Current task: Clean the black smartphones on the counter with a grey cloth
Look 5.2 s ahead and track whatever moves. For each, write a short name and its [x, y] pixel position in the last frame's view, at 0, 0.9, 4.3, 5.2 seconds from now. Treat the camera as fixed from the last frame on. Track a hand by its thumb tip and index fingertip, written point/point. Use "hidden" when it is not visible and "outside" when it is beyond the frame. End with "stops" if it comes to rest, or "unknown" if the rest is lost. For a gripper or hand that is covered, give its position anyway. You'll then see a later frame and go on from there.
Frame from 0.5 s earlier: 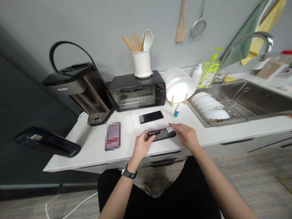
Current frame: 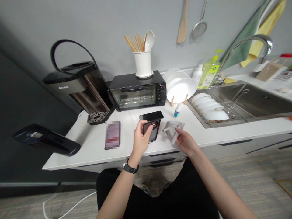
black smartphone with matte back: [152, 130] [162, 132] hidden hidden
grey cloth: [172, 131] [157, 128] [152, 134] [153, 131]
left hand: [152, 125]/[149, 124] [157, 137]/[162, 137] [155, 139]/[159, 137] [155, 139]/[159, 139]
right hand: [175, 128]/[175, 127] [153, 129]/[155, 120] [151, 131]/[145, 134] [152, 131]/[147, 132]

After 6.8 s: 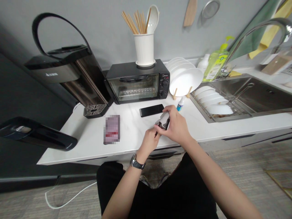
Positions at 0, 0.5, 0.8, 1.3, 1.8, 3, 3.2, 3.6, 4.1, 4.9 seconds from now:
black smartphone with matte back: [164, 125] [164, 125] [164, 126] [168, 135] [161, 132] [161, 130] stops
grey cloth: [164, 119] [158, 129] [178, 117] [195, 124] [177, 125] [161, 128] [153, 130] [177, 130] [155, 133] [156, 130]
left hand: [159, 132]/[163, 134] [157, 134]/[161, 135] [158, 129]/[160, 131] [165, 143]/[159, 123] [154, 143]/[148, 121] [153, 141]/[150, 120] [150, 140]/[147, 120] [154, 143]/[149, 121] [149, 139]/[146, 120] [148, 140]/[147, 120]
right hand: [155, 124]/[161, 112] [156, 127]/[150, 128] [182, 112]/[182, 122] [195, 122]/[204, 133] [176, 134]/[177, 139] [149, 142]/[156, 140] [141, 151]/[148, 146] [168, 142]/[172, 143] [142, 154]/[147, 146] [138, 147]/[145, 130]

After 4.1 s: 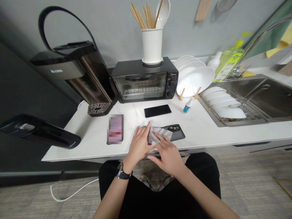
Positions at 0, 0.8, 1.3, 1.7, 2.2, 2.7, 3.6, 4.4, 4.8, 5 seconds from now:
grey cloth: [160, 135] [161, 132] [180, 135] [162, 132] [179, 137] [161, 133] [160, 132] [171, 131] [159, 138] [179, 135]
left hand: [153, 142]/[151, 121] [152, 142]/[152, 121] [158, 145]/[153, 121] [153, 141]/[152, 122] [157, 145]/[154, 122] [150, 141]/[153, 123] [152, 142]/[155, 123] [155, 143]/[155, 123] [154, 143]/[154, 122] [158, 146]/[156, 123]
right hand: [146, 157]/[151, 149] [142, 150]/[149, 132] [174, 145]/[177, 129] [144, 146]/[151, 129] [175, 147]/[176, 132] [142, 146]/[150, 130] [143, 144]/[152, 129] [152, 139]/[162, 124] [155, 160]/[155, 141] [173, 148]/[175, 132]

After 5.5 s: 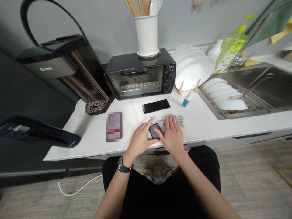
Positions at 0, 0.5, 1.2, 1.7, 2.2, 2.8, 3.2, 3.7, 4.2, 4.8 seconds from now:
grey cloth: [172, 123] [162, 131] [158, 125] [173, 129] [162, 125] [173, 131] [170, 123] [175, 125] [164, 126] [159, 128]
left hand: [156, 138]/[154, 117] [157, 140]/[153, 117] [149, 137]/[153, 118] [159, 141]/[155, 119] [152, 136]/[155, 118] [159, 141]/[156, 119] [156, 137]/[155, 118] [159, 140]/[155, 118] stops
right hand: [154, 129]/[166, 117] [160, 150]/[158, 133] [144, 138]/[150, 124] [172, 142]/[169, 128] [152, 134]/[157, 121] [172, 142]/[168, 128] [160, 129]/[164, 118] [172, 135]/[173, 120] [163, 135]/[162, 123] [156, 139]/[159, 123]

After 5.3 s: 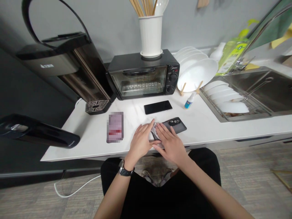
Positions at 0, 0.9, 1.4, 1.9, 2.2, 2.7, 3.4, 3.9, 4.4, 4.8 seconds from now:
grey cloth: [156, 131] [175, 126] [159, 132] [176, 124] [167, 125] [155, 133] [165, 128] [171, 126] [161, 122] [159, 129]
right hand: [154, 142]/[156, 126] [164, 137]/[170, 121] [155, 147]/[157, 127] [166, 136]/[174, 119] [161, 138]/[163, 121] [157, 145]/[159, 125] [159, 146]/[166, 122] [161, 138]/[166, 120] [158, 144]/[163, 122] [157, 146]/[159, 126]

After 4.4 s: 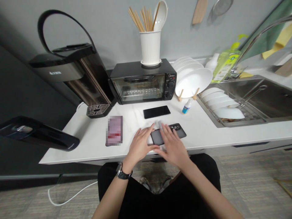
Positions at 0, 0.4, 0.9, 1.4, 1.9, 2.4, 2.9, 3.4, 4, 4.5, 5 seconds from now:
black smartphone with matte back: [168, 134] [168, 134] [168, 134] [168, 134] [168, 134] [168, 134] [168, 134] [168, 134] [168, 134] [166, 122] [165, 113]
black smartphone with glossy grey back: [156, 112] [156, 112] [156, 112] [156, 112] [156, 112] [156, 112] [156, 112] [156, 112] [160, 111] [152, 110] [166, 132]
grey cloth: [161, 127] [158, 133] [180, 122] [174, 125] [161, 133] [178, 128] [161, 136] [174, 131] [176, 142] [167, 126] [186, 128]
left hand: [159, 146]/[156, 123] [159, 145]/[156, 123] [159, 146]/[155, 123] [160, 147]/[156, 123] [160, 147]/[156, 124] [160, 147]/[156, 123] [160, 146]/[155, 123] [160, 146]/[156, 123] [158, 120]/[156, 106] [152, 116]/[149, 107] [159, 123]/[170, 136]
right hand: [157, 148]/[162, 127] [156, 150]/[158, 130] [171, 139]/[176, 121] [166, 143]/[169, 126] [161, 152]/[161, 133] [168, 147]/[168, 129] [157, 157]/[155, 136] [172, 141]/[169, 127] [182, 152]/[173, 144] [167, 131]/[160, 128] [184, 124]/[179, 116]

